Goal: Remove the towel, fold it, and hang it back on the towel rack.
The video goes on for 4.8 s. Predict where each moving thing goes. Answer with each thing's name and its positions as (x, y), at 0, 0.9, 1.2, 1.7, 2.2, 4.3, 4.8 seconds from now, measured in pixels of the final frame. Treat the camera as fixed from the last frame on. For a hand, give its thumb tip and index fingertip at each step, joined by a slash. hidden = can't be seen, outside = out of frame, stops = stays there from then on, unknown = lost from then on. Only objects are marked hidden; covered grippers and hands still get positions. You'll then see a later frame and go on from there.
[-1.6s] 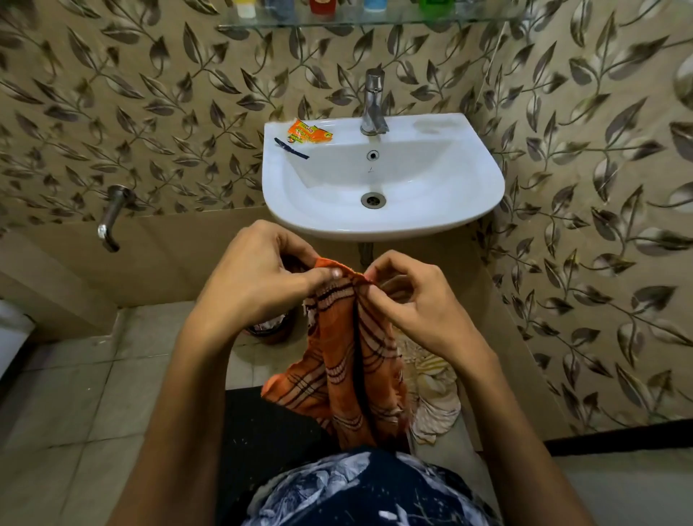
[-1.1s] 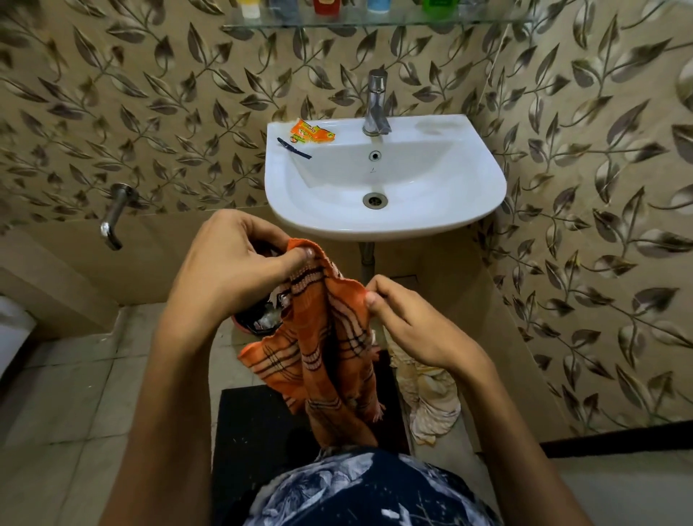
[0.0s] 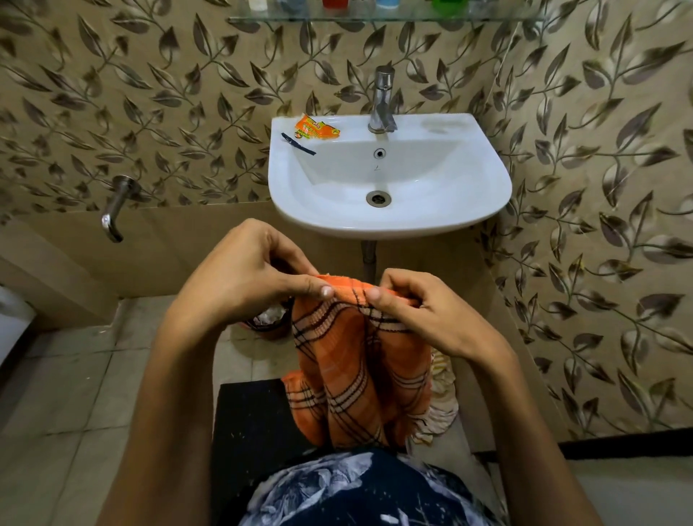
orange plaid towel: (355, 363) (355, 346) (359, 341) (345, 365) (347, 355) hidden hidden
left hand: (338, 287)/(332, 284) (331, 292)/(333, 287) (339, 297)/(335, 288) (332, 276)/(358, 243) (352, 268)/(349, 190) unknown
right hand: (367, 288)/(387, 309) (378, 282)/(401, 302) (400, 255)/(395, 262) (338, 303)/(345, 284) (347, 299)/(347, 295) unknown

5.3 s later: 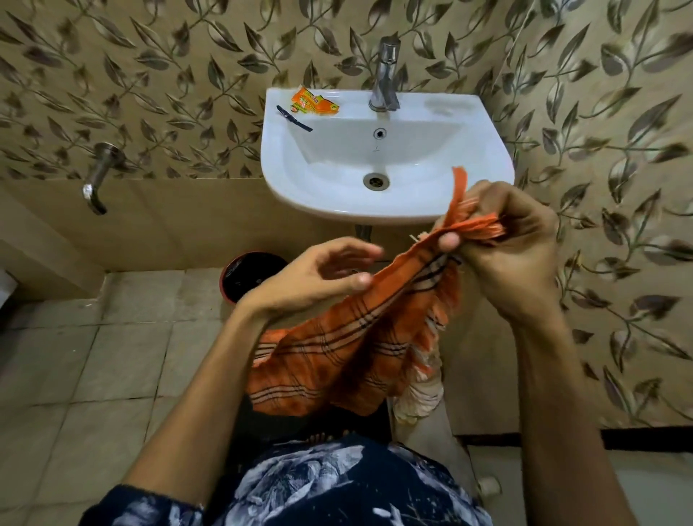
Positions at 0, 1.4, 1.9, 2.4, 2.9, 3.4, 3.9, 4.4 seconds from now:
orange plaid towel: hidden (379, 346) (431, 327) (395, 325) (410, 319) (383, 367) (405, 341) (372, 363)

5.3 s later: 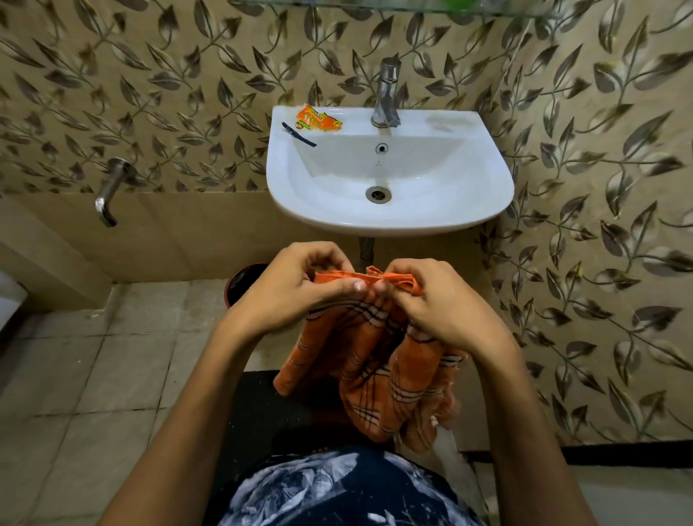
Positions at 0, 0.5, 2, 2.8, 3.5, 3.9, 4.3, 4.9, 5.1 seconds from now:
orange plaid towel: (374, 358) (380, 351) (354, 358) (321, 310) (323, 306) (335, 300) (335, 299) (346, 295) (351, 300)
left hand: (366, 285)/(356, 283) (358, 263)/(360, 276) (331, 273)/(353, 272) (282, 214)/(287, 215) (219, 211)/(232, 199) (214, 204)/(229, 193) (236, 222)/(249, 215) (208, 188)/(216, 184) (233, 192)/(241, 195)
right hand: (372, 279)/(380, 290) (418, 229)/(410, 264) (349, 299)/(347, 281) (401, 308)/(389, 302) (444, 304)/(446, 302) (479, 282)/(471, 271) (479, 283)/(460, 283) (486, 250)/(483, 254) (472, 215)/(471, 222)

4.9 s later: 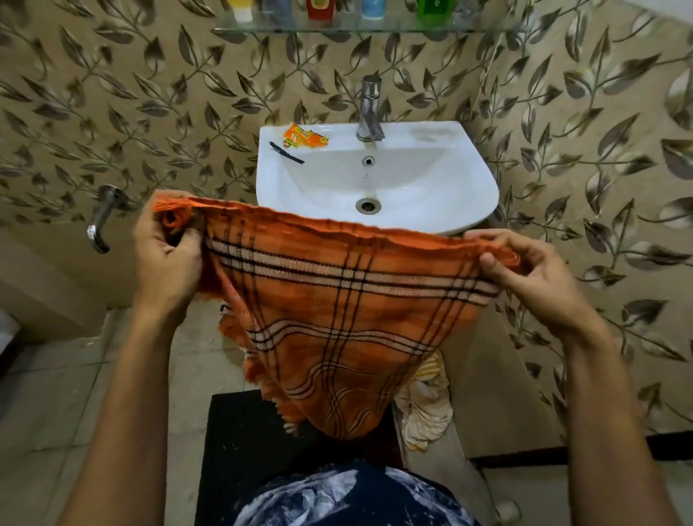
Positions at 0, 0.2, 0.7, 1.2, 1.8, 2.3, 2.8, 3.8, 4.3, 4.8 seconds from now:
orange plaid towel: (338, 309) (345, 313) (362, 306) (354, 335) (390, 271) (393, 239) (424, 172) outside outside outside
left hand: (197, 213)/(204, 208) (222, 214)/(230, 216) (360, 225)/(365, 215) (379, 269)/(333, 207) (346, 203)/(345, 179) (351, 159)/(345, 137) (376, 67)/(386, 29) outside outside outside
right hand: (472, 257)/(469, 261) (457, 223)/(457, 229) (371, 220)/(379, 229) (374, 251)/(374, 246) (443, 179)/(442, 173) (483, 145)/(469, 133) (475, 37)/outside unknown

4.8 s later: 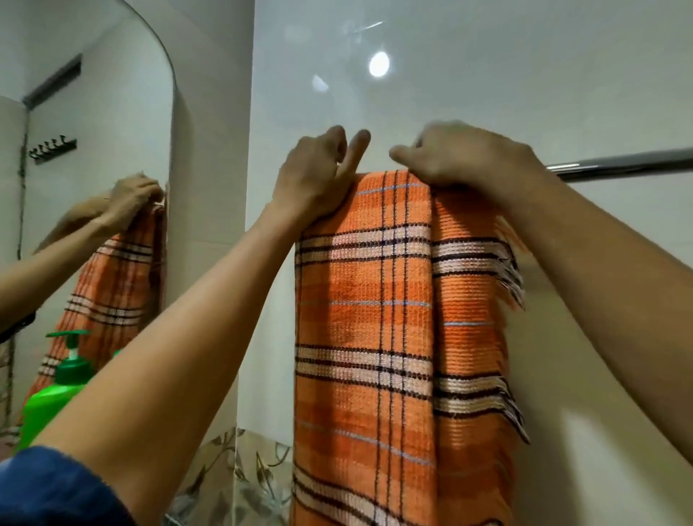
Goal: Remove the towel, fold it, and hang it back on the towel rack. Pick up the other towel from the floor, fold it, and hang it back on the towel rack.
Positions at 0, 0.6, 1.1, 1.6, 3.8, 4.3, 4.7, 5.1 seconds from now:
orange plaid towel: (401, 342) (401, 349) (370, 361) (354, 366) hidden hidden hidden hidden
left hand: (367, 129)/(346, 168) (367, 187)/(362, 167) (378, 143)/(368, 178) (371, 158)/(362, 188) unknown
right hand: (400, 147)/(418, 151) (397, 169)/(401, 189) (398, 162)/(404, 174) (384, 154)/(391, 161) unknown

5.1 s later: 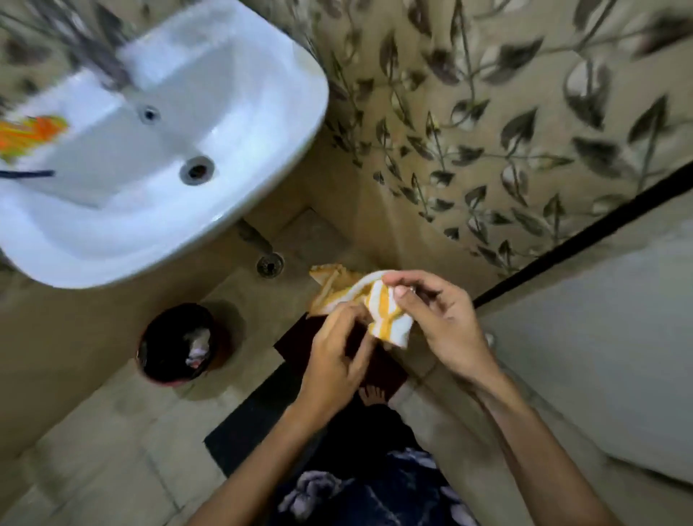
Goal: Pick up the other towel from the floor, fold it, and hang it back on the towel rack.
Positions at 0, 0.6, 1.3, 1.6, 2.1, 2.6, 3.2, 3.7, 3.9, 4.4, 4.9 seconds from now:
yellow and white striped towel: (366, 302) (386, 386) (340, 370) (347, 308) (358, 307) (364, 383) (334, 338) (349, 424) (344, 441) (333, 399) (353, 446)
left hand: (376, 327)/(375, 317) (380, 312)/(394, 335) (268, 270)/(284, 281) (246, 266)/(254, 310) (243, 253)/(268, 266) (274, 292)/(269, 328) (163, 333)/(191, 322) (180, 351)/(216, 351) (161, 377)/(214, 391) (103, 373)/(128, 371) (155, 369)/(216, 352)
right hand: (390, 295)/(385, 283) (422, 204)/(364, 228) (267, 337)/(310, 288) (255, 134)/(359, 164) (380, 10)/outside (259, 281)/(321, 255) (372, 72)/(409, 88) (179, 388)/(216, 338) (203, 285)/(236, 280) (273, 146)/(301, 152) (161, 377)/(255, 348)

